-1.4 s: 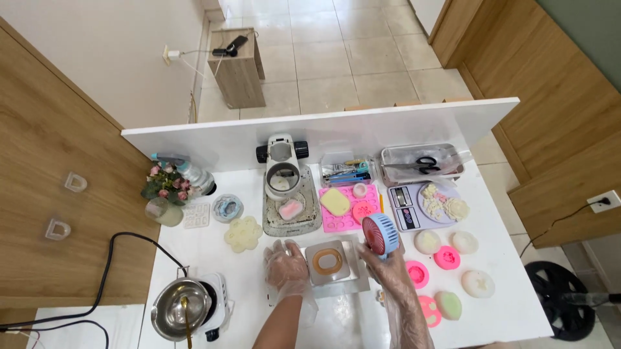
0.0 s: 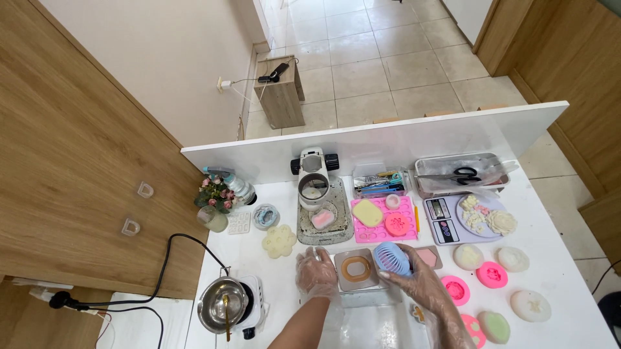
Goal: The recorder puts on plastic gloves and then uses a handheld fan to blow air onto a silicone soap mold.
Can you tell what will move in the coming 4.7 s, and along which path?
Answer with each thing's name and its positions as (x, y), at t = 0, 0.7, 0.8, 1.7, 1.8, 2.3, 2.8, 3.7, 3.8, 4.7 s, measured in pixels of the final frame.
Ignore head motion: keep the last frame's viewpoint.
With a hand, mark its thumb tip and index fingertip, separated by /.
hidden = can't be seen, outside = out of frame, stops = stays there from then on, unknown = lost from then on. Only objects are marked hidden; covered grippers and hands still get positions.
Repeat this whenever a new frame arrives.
small blue handheld fan: (392, 260) (400, 261) (403, 260) (405, 264) (405, 263) (399, 263) (397, 265) (402, 264) (402, 264) (392, 264)
right hand: (383, 275)/(396, 245) (392, 276)/(404, 251) (393, 274)/(406, 252) (394, 276)/(406, 255) (395, 276)/(406, 256) (392, 276)/(403, 254) (388, 277)/(401, 254) (394, 275)/(404, 257) (394, 275)/(404, 257) (385, 275)/(396, 255)

